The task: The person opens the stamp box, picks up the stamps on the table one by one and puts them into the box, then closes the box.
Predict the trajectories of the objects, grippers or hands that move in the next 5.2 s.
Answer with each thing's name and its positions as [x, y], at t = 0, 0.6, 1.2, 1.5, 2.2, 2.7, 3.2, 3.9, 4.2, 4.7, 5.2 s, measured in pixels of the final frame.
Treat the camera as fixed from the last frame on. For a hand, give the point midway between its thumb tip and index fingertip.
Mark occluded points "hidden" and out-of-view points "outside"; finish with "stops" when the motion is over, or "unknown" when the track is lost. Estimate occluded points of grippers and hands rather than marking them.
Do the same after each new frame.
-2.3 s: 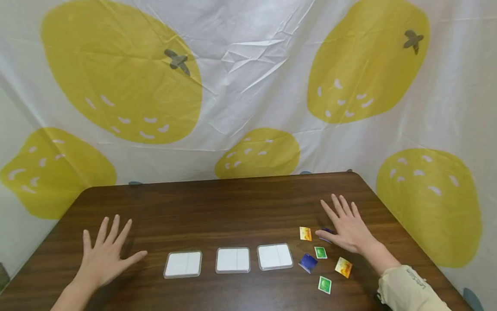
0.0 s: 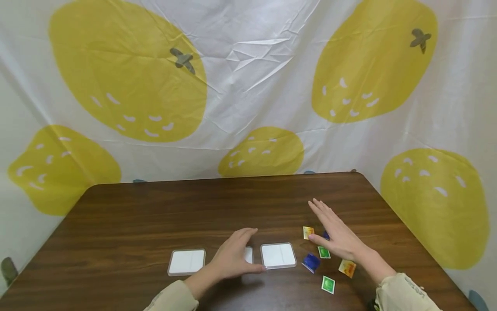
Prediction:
clear plastic box lid: [278, 255] [278, 255] [278, 255] [278, 255] [278, 255] [278, 255] [278, 254] [280, 251] [281, 241] [278, 228] [276, 226]
left hand: [263, 242] [265, 250] [266, 254] stops
right hand: [309, 215] [302, 218] [292, 237] [291, 245] [289, 250] [290, 251] [290, 251] [291, 246] [291, 237] [289, 225] [286, 223]

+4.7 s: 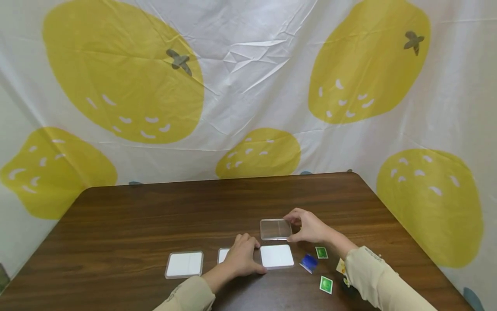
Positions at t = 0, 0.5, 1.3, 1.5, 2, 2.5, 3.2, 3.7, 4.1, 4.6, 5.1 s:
left hand: [265, 255] [265, 255] [265, 254] [264, 249] [242, 249] [223, 257] stops
right hand: [286, 226] [284, 223] [282, 219] [280, 221] [275, 229] [264, 241] [249, 250] [251, 255] stops

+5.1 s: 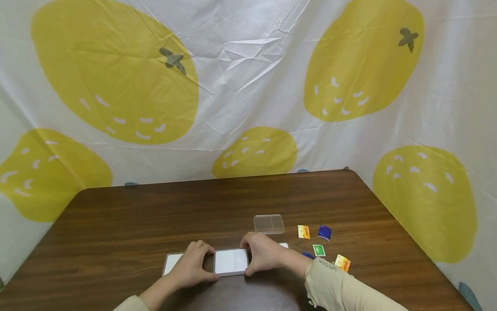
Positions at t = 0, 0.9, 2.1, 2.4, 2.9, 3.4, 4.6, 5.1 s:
clear plastic box lid: [231, 261] [230, 260] [229, 260] [229, 260] [229, 260] [229, 259] [232, 234] [228, 229]
right hand: [246, 255] [246, 255] [244, 255] [244, 255] [244, 255] [244, 253] [246, 230] [242, 224]

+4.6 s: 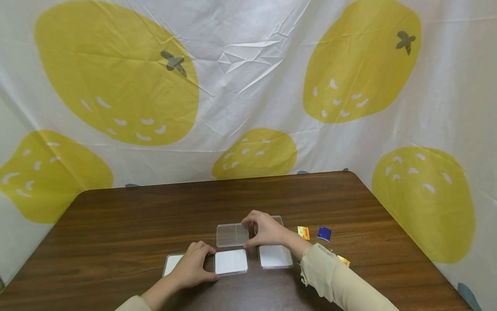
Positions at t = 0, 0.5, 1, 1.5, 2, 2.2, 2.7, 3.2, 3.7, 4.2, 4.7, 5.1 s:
left hand: [224, 260] [224, 260] [223, 260] [223, 258] [202, 253] [185, 257] [165, 268] [172, 266] [175, 267] stops
right hand: [246, 231] [242, 225] [242, 224] [240, 222] [233, 233] [231, 237] [218, 245] [203, 254] [201, 259] stops

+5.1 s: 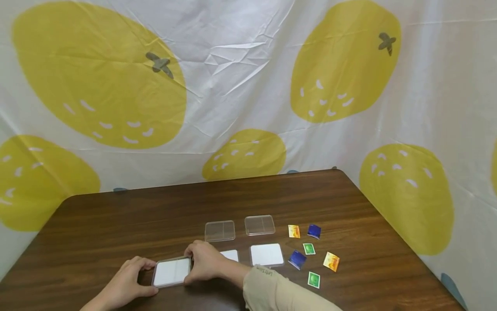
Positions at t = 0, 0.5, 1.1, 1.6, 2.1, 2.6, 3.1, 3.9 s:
clear plastic box lid: [172, 270] [172, 268] [175, 245] [174, 240] stops
left hand: [167, 271] [167, 271] [168, 272] [168, 272] [168, 272] [167, 268] [198, 254] [256, 256]
right hand: [192, 263] [193, 259] [195, 239] [193, 234] [192, 232] [206, 231] [256, 234] [287, 221]

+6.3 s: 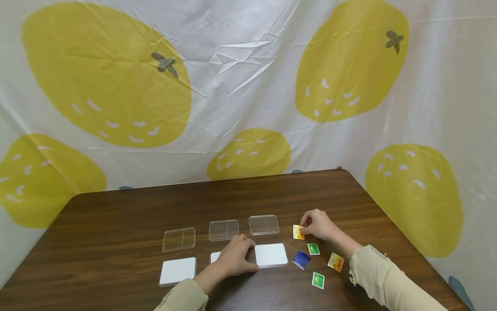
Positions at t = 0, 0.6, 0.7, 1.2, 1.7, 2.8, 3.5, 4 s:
yellow-orange stamp: [298, 232] [301, 233] [301, 234] [301, 236] [295, 239] [280, 252] stops
right hand: [301, 225] [303, 222] [302, 222] [304, 225] [300, 227] [284, 239] stops

